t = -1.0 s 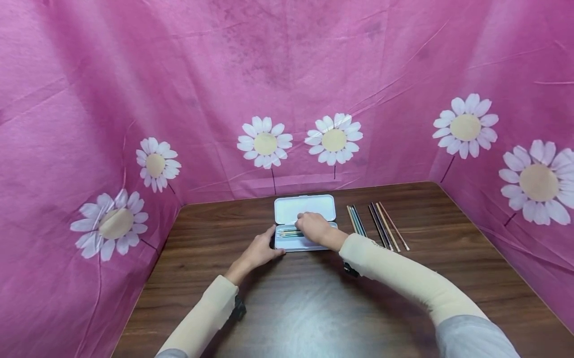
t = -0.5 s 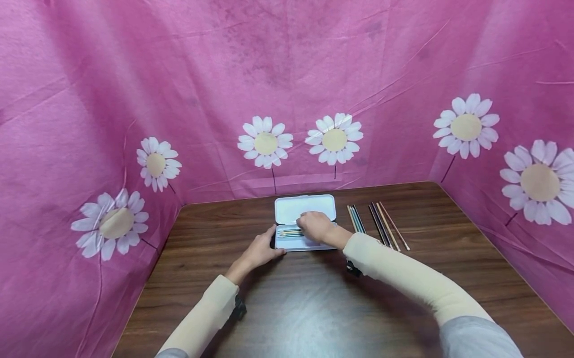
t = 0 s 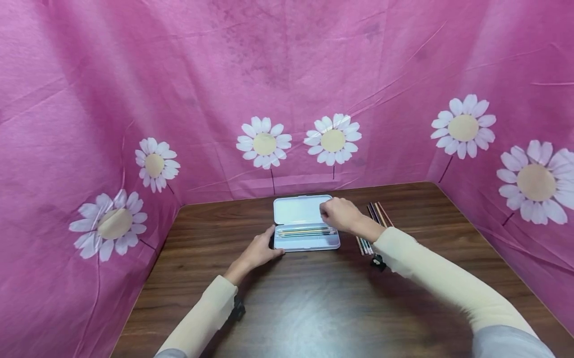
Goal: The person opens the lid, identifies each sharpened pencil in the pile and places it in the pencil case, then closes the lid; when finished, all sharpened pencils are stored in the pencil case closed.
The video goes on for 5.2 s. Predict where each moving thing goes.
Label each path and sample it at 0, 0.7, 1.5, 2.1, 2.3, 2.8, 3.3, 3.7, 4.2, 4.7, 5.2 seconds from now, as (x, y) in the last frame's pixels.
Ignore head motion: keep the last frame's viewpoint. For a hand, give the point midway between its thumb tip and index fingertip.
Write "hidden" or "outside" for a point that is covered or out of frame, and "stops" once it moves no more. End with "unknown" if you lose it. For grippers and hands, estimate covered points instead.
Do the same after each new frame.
teal striped pencil: (367, 241) (367, 241) (363, 231) (362, 231) (363, 230) (364, 225) (342, 211) (323, 212) (307, 222) (302, 226) (301, 227)
right hand: (331, 218) (366, 223) (371, 225) (372, 225) (372, 225) (367, 220) (350, 212) (329, 213) (314, 223) (310, 226) (307, 226)

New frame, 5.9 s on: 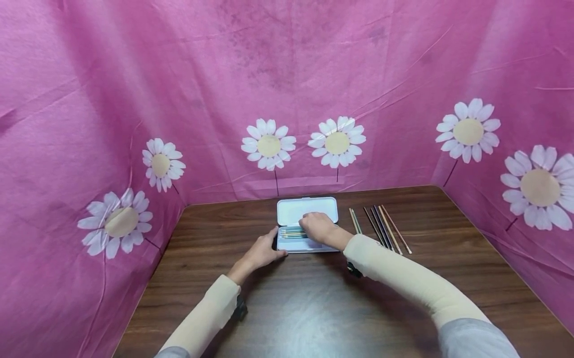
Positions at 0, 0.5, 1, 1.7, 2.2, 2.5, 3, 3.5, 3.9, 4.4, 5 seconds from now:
teal striped pencil: (359, 226) (359, 226) (359, 226) (359, 226) (361, 230) (364, 231) (365, 231) (365, 222) (353, 219) (329, 215) (313, 227)
right hand: (312, 229) (331, 216) (358, 218) (370, 231) (373, 231) (375, 232) (375, 233) (372, 225) (360, 219) (341, 217) (320, 224)

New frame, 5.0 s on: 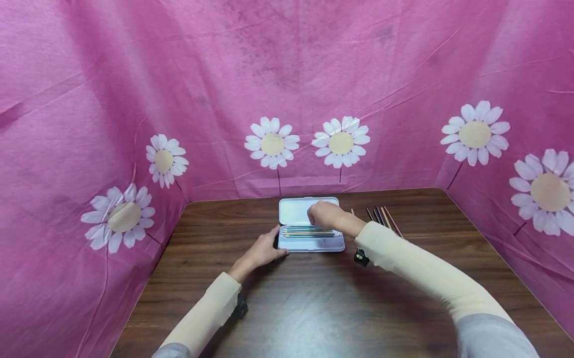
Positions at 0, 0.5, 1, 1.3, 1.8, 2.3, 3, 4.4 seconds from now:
white hinged pencil case: (310, 225) (310, 225) (310, 225) (310, 225) (310, 225) (310, 225) (311, 224) (311, 236)
right hand: (322, 224) (317, 230) (316, 231) (316, 231) (316, 230) (319, 204) (316, 202) (312, 249)

